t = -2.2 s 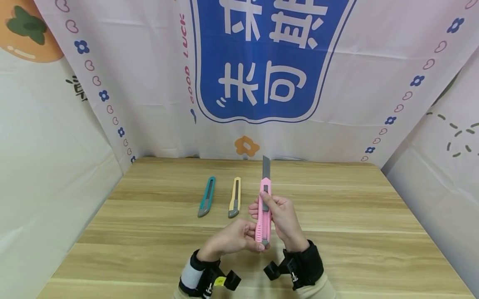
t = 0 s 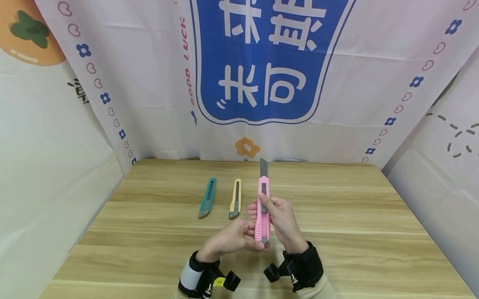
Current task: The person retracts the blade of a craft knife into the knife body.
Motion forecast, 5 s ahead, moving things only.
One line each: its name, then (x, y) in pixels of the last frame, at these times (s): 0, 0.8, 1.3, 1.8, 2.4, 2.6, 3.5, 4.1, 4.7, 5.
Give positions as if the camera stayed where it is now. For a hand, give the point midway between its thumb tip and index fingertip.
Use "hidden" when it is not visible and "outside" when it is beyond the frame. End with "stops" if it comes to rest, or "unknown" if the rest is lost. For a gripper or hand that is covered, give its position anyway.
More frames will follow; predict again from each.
pink craft knife: (263, 210) (263, 210) (264, 210) (263, 209) (262, 208) (262, 208) (266, 201) stops
left hand: (259, 243) (260, 242) (260, 243) (260, 243) (259, 240) (259, 241) (259, 232) stops

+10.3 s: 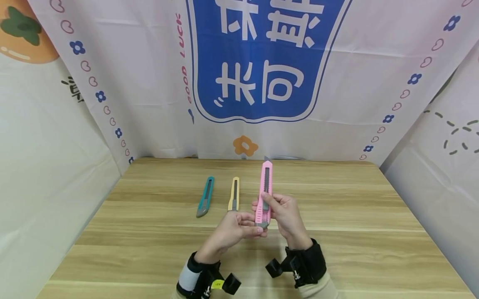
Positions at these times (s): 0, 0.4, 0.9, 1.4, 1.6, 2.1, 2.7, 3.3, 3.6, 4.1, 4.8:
left hand: (256, 226) (255, 224) (255, 222) (255, 223) (255, 224) (255, 223) (254, 224) (254, 223) (254, 222) (254, 221) (255, 211)

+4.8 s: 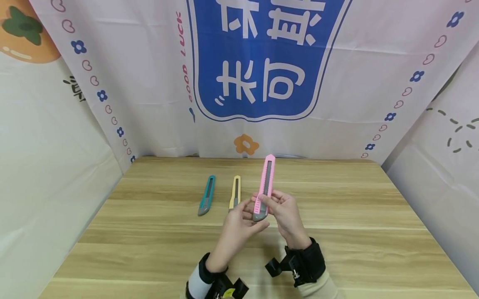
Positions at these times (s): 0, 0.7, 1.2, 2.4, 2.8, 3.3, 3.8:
pink craft knife: (265, 188) (263, 190) (260, 191) (206, 178) (189, 180) (182, 191) (182, 194)
left hand: (256, 210) (253, 207) (249, 208) (197, 194) (181, 195) (176, 201) (176, 204)

